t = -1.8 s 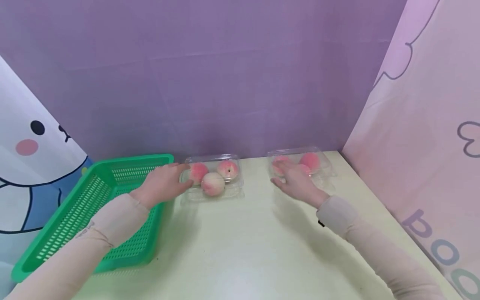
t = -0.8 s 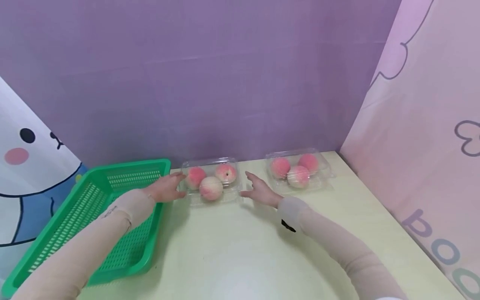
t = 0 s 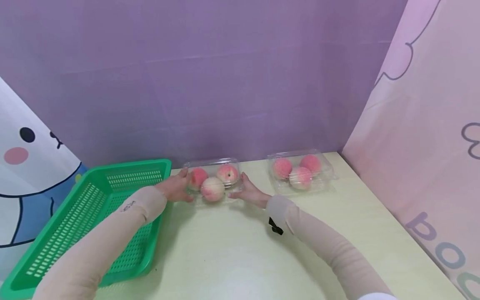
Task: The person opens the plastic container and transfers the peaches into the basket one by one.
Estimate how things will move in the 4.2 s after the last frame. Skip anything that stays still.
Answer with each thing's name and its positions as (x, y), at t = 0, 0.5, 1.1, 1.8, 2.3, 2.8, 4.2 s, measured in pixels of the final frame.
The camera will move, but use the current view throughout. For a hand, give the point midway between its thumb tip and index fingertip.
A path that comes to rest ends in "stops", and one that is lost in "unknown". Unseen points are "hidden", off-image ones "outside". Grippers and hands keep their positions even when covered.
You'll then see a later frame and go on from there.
left hand: (192, 186) (194, 188) (195, 188) (193, 185) (195, 185) (225, 184) (228, 180)

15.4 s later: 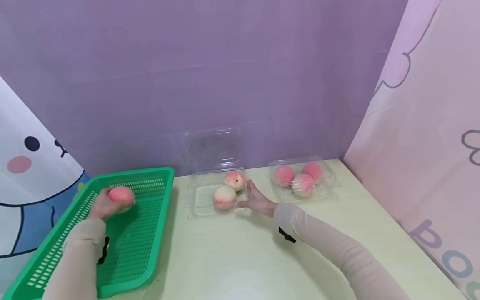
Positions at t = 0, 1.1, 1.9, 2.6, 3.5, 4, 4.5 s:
left hand: (119, 194) (122, 200) (113, 207) (111, 209) (112, 200) (150, 180) (193, 180)

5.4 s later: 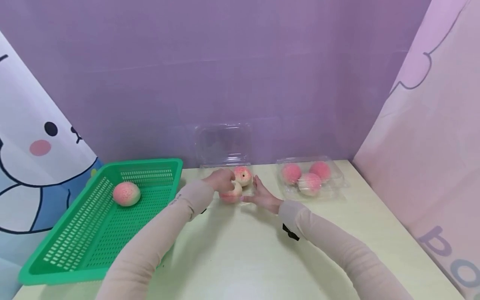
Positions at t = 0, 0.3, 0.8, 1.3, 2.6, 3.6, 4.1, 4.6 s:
pink and cream peach: (231, 192) (230, 191) (225, 188) (223, 186) (225, 180) (224, 166) (215, 169) hidden
left hand: (232, 184) (233, 186) (227, 187) (224, 184) (225, 179) (227, 167) (217, 170) unknown

